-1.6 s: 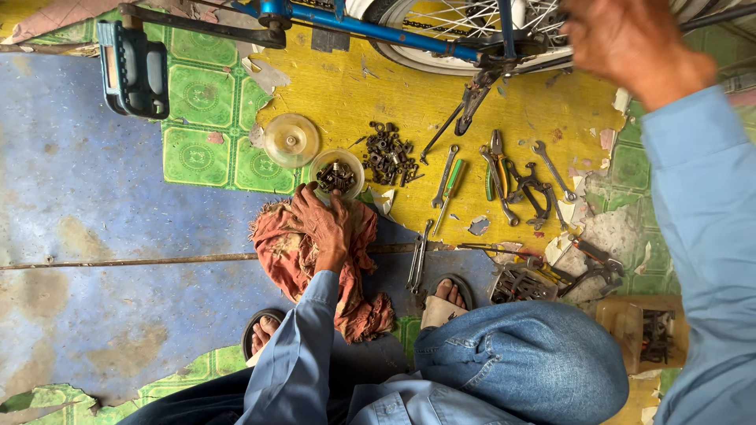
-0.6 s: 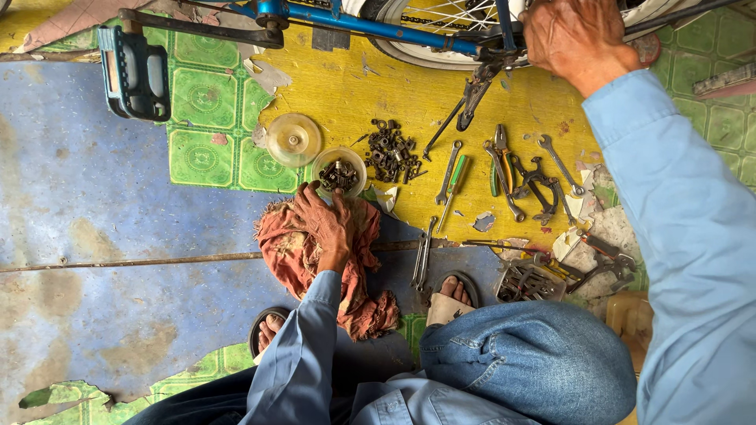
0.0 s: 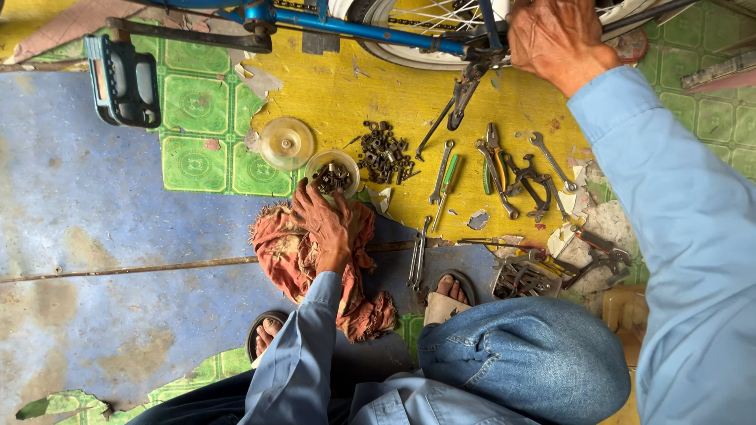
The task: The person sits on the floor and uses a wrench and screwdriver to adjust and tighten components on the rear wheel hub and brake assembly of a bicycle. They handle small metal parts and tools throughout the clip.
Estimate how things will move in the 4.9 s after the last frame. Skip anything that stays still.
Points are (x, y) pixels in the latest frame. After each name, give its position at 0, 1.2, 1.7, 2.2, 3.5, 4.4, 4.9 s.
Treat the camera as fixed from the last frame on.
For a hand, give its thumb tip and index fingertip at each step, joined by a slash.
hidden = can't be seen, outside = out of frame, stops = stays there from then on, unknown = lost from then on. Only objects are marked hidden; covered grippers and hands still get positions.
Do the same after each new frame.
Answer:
left hand: (340, 191)/(317, 180) (403, 163)/(403, 165) unknown
right hand: (523, 19)/(536, 26) (519, 28)/(521, 26) (606, 158)/(615, 153) (600, 271)/(600, 269) (549, 294)/(552, 284) (521, 311)/(533, 299) (520, 316)/(528, 311)

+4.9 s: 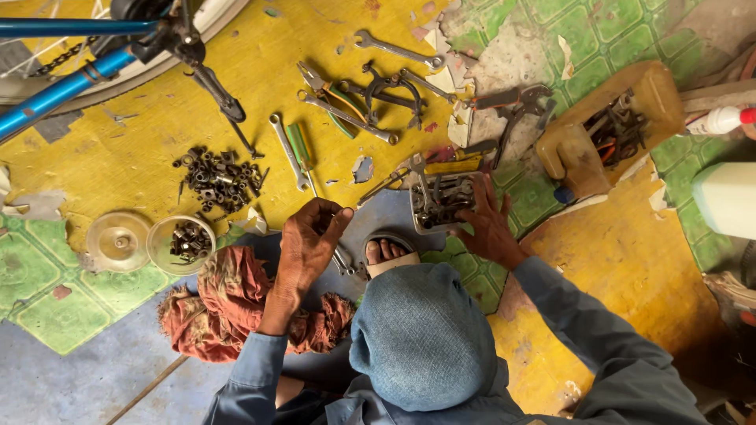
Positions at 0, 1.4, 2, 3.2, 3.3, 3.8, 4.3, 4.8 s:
small silver open-end wrench: (423, 183) (423, 183) (423, 183) (425, 161) (428, 171) hidden hidden hidden
left hand: (349, 213)/(341, 217) (335, 202)/(327, 205) (327, 211)/(323, 216) (328, 214)/(323, 218) (329, 215)/(325, 218) (291, 175)/(282, 174) (169, 132)/(166, 116) (187, 147)/(189, 136)
right hand: (455, 234)/(461, 223) (464, 228)/(463, 225) (478, 208)/(481, 207) (420, 173)/(429, 167) (436, 185)/(447, 179) (351, 125)/(354, 112) outside outside

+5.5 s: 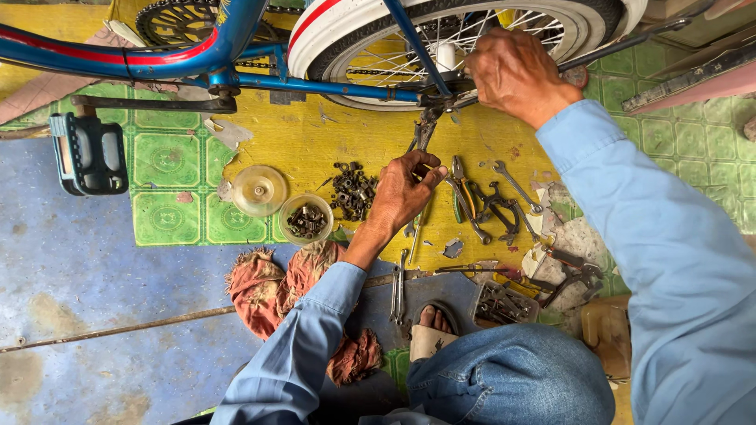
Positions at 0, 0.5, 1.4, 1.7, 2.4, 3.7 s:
left hand: (443, 172)/(435, 166) (441, 171)/(432, 166) (458, 99)/(456, 78) (463, 79)/(463, 64) (466, 72)/(466, 62) (467, 72)/(465, 65)
right hand: (478, 67)/(476, 69) (465, 68)/(467, 68) (486, 45)/(487, 39) (497, 52)/(489, 48) (487, 67)/(477, 53) (499, 49)/(490, 44)

